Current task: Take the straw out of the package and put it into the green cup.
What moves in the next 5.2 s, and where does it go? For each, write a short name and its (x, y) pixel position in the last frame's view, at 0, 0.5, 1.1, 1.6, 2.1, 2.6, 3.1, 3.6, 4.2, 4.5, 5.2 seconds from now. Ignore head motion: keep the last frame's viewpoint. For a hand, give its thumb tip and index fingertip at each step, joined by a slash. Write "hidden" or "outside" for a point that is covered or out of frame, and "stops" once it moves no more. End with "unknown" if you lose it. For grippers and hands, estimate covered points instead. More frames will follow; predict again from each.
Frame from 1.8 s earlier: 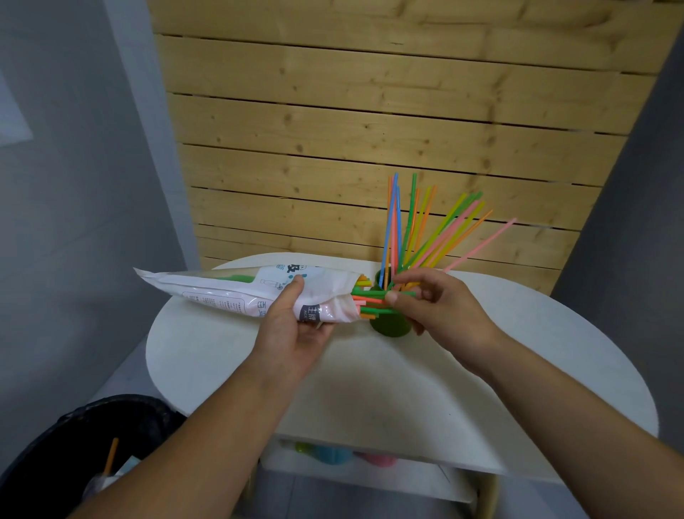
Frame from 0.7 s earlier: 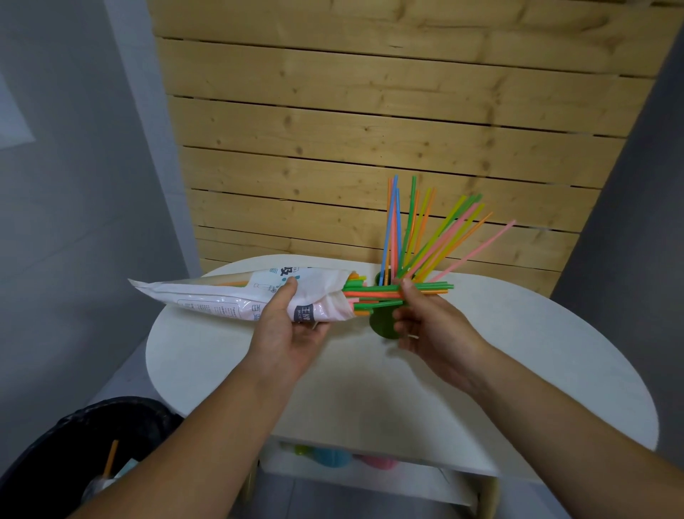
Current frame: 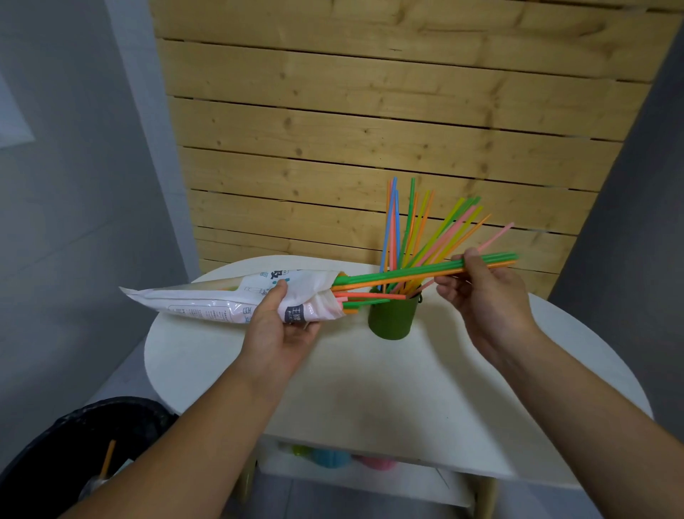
white plastic straw package: (244, 299) (243, 300) (256, 299) (251, 297) (251, 296) (243, 293) (259, 299) (264, 297) (260, 299) (251, 302) (241, 304)
bunch of green and orange straws: (419, 274) (496, 265) (443, 266) stops
bunch of green straws with one red straw: hidden hidden hidden hidden (355, 305) (360, 293) (369, 301) (382, 303) (380, 303) (395, 293) (491, 283)
left hand: (295, 277)/(290, 278) (296, 281)/(291, 278) (308, 284)/(306, 280) (305, 280)/(301, 276) (307, 279)/(305, 276) (297, 274)/(293, 272) (314, 285)/(314, 280) (318, 284)/(319, 278) (314, 285)/(316, 280) (305, 285)/(301, 283) (296, 286)/(291, 286)
right hand: (470, 248)/(449, 259) (552, 247)/(530, 252) (461, 239)/(455, 249) (441, 269)/(464, 282) (384, 305)/(384, 306) (404, 300)/(397, 302) (376, 302)/(377, 296) (381, 302)/(380, 293) (386, 297)/(383, 289) (411, 283)/(401, 284) (508, 265)/(500, 268)

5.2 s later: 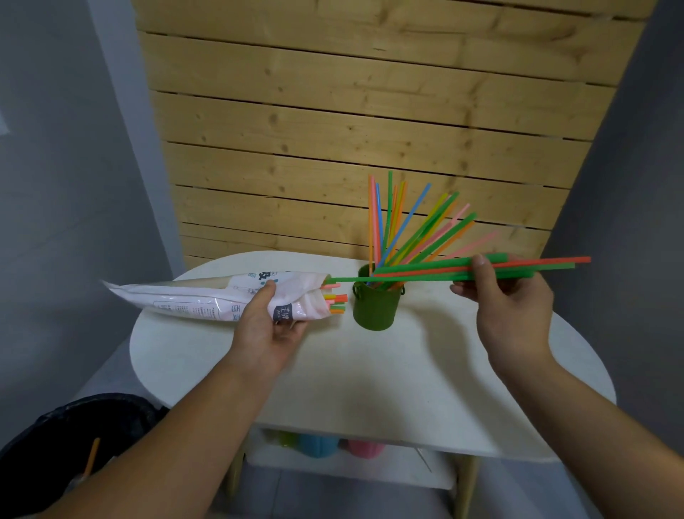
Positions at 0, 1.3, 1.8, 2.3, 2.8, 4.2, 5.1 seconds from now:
white plastic straw package: (228, 296) (238, 296) (239, 298) (240, 295) (249, 287) (231, 284) (223, 294)
bunch of green straws with one red straw: (465, 271) (452, 254) (426, 255) (436, 262) stops
bunch of red, green and yellow straws: hidden hidden hidden hidden (343, 298) (327, 288) (404, 273)
left hand: (282, 278)/(277, 278) (291, 279)/(287, 279) (292, 281)/(287, 280) (294, 279)/(290, 277) (303, 275)/(305, 271) (285, 267)/(284, 264) (274, 275)/(272, 273)
right hand: (482, 255)/(475, 258) (454, 241)/(450, 244) (410, 255)/(415, 255) (411, 271)/(434, 271) (362, 295)/(361, 300) (372, 290)/(366, 308) (444, 254)/(433, 259)

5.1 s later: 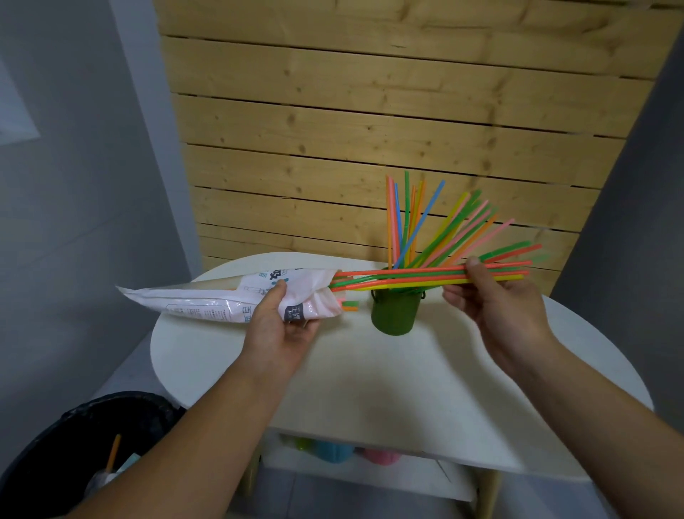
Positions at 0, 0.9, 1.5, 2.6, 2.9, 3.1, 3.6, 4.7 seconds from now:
white plastic straw package: (242, 296) (249, 295) (254, 297) (268, 288) (264, 288) (249, 288) (264, 293) (253, 296)
bunch of red, green and yellow straws: (430, 278) (479, 259) (446, 255) (457, 262) stops
bunch of pink, orange and green straws: hidden hidden hidden (361, 312) (360, 309) (349, 298) (361, 303) (483, 256)
left hand: (293, 278)/(291, 276) (303, 280)/(297, 278) (306, 283)/(302, 278) (322, 278)/(325, 272) (318, 277)/(320, 273) (302, 272)/(305, 268) (316, 278)/(322, 277) (303, 279)/(302, 277)
right hand: (471, 258)/(458, 263) (499, 235)/(486, 252) (458, 241)/(457, 246) (369, 314)/(368, 307) (381, 313)/(377, 308) (405, 301)/(406, 291) (383, 295)/(377, 287) (535, 232)/(519, 239)

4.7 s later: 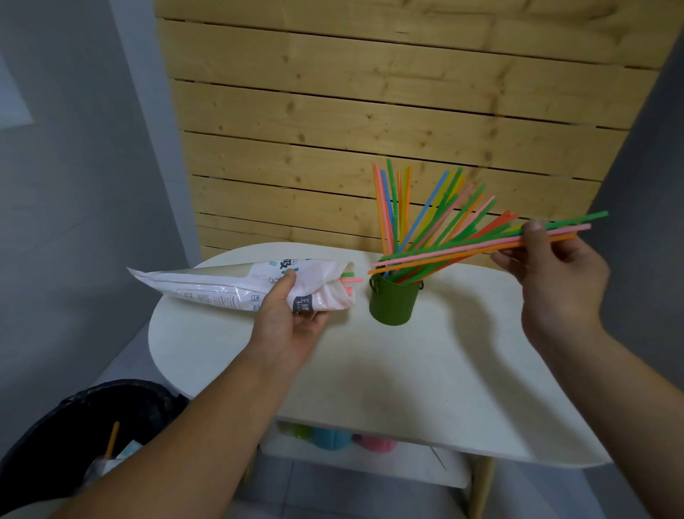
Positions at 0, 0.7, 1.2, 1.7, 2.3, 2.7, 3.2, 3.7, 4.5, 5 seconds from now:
white plastic straw package: (251, 285) (261, 288) (262, 285) (270, 275) (293, 239) (268, 280) (273, 283) (271, 283) (261, 281) (255, 283)
bunch of pink, orange and green straws: (483, 245) (454, 253) stops
bunch of orange, green and pale pink straws: hidden hidden hidden hidden (309, 236) (355, 293) (358, 291) (362, 289) (360, 285) (387, 276)
left hand: (301, 268)/(301, 266) (312, 272)/(312, 270) (313, 269)/(314, 265) (324, 264)/(326, 257) (346, 264)/(335, 241) (325, 275)/(328, 270) (325, 276)/(327, 271) (324, 276)/(325, 272) (314, 267)/(318, 262) (308, 269)/(312, 264)
right hand: (536, 222)/(520, 228) (472, 232)/(466, 240) (451, 250)/(470, 254) (399, 278)/(389, 294) (403, 285)/(372, 299) (397, 294)/(387, 305) (412, 296)/(405, 301) (413, 294)/(407, 294) (400, 280)/(380, 296) (437, 261)/(421, 266)

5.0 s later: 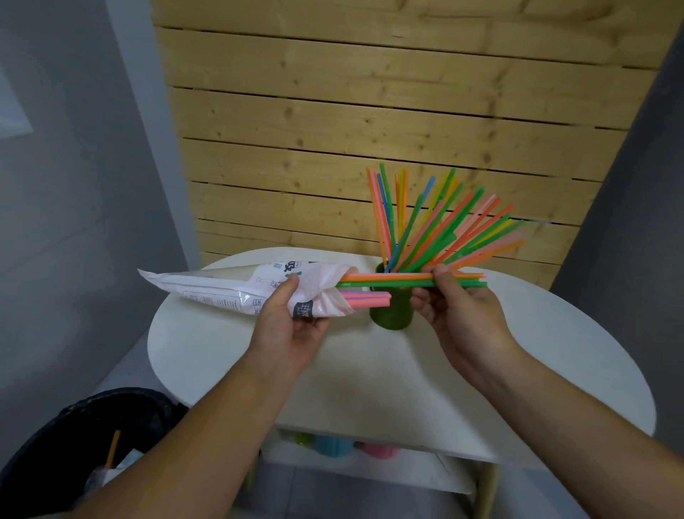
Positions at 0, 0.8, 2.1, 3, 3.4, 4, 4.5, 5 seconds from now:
white plastic straw package: (254, 289) (249, 297) (258, 291) (264, 287) (269, 286) (267, 290) (274, 291) (273, 290)
bunch of orange, green and pale pink straws: (387, 280) (497, 266) (439, 250) (439, 250) (439, 250) (439, 250) hidden hidden
bunch of thick purple and pink straws with a thin pink straw: hidden hidden hidden (355, 295) (359, 299) (384, 284) (393, 282) (400, 281)
pair of thick purple and pink straws: hidden hidden hidden (366, 316) (371, 318) (371, 318) (378, 319) (378, 323)
left hand: (307, 275)/(312, 269) (300, 282)/(298, 278) (311, 278)/(313, 273) (316, 276)/(319, 271) (322, 277)/(323, 270) (320, 279)/(323, 274) (325, 280)/(327, 272) (328, 285)/(330, 277)
right hand: (437, 265)/(421, 270) (548, 250)/(525, 255) (427, 281)/(447, 288) (416, 295)/(409, 296) (395, 292)/(388, 310) (423, 276)/(421, 281) (418, 275)/(414, 277) (417, 277)/(409, 275)

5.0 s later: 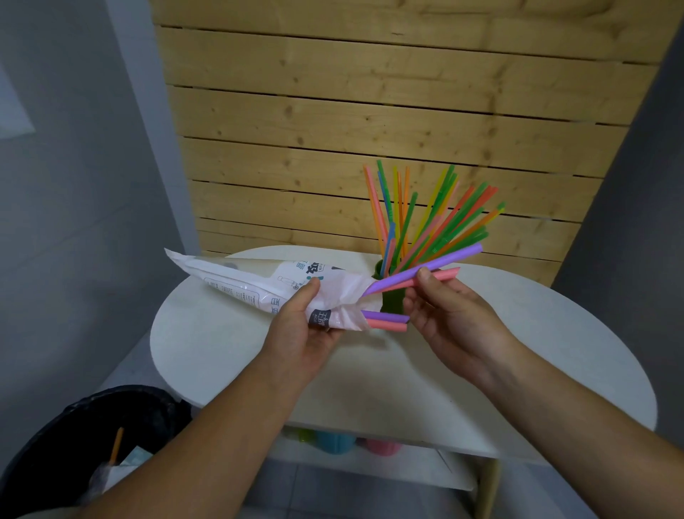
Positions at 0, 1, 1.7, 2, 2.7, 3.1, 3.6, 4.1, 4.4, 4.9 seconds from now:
white plastic straw package: (274, 287) (268, 290) (248, 296) (247, 296) (264, 299) (264, 299) (263, 298) (265, 298) (266, 297) (265, 290)
bunch of thick purple and pink straws with a thin pink straw: (400, 277) (402, 290) (476, 250) (505, 236) (464, 255) (442, 255) (442, 249) (416, 266) (417, 265) (409, 272)
pair of thick purple and pink straws: (378, 320) (370, 314) (350, 303) (351, 305) (366, 315) stops
left hand: (328, 282)/(330, 274) (320, 279)/(321, 276) (299, 279)/(297, 277) (300, 280)/(296, 277) (316, 285)/(311, 282) (317, 286)/(313, 281) (316, 286)/(312, 283) (316, 286)/(312, 281) (318, 286)/(315, 281) (318, 280)/(321, 272)
right hand: (417, 274)/(409, 272) (416, 291)/(412, 287) (490, 246)/(492, 244) (514, 233)/(518, 231) (461, 256)/(465, 243) (439, 258)/(446, 252) (439, 245)/(447, 256) (400, 270)/(405, 270) (401, 272)/(410, 270) (392, 304)/(388, 317)

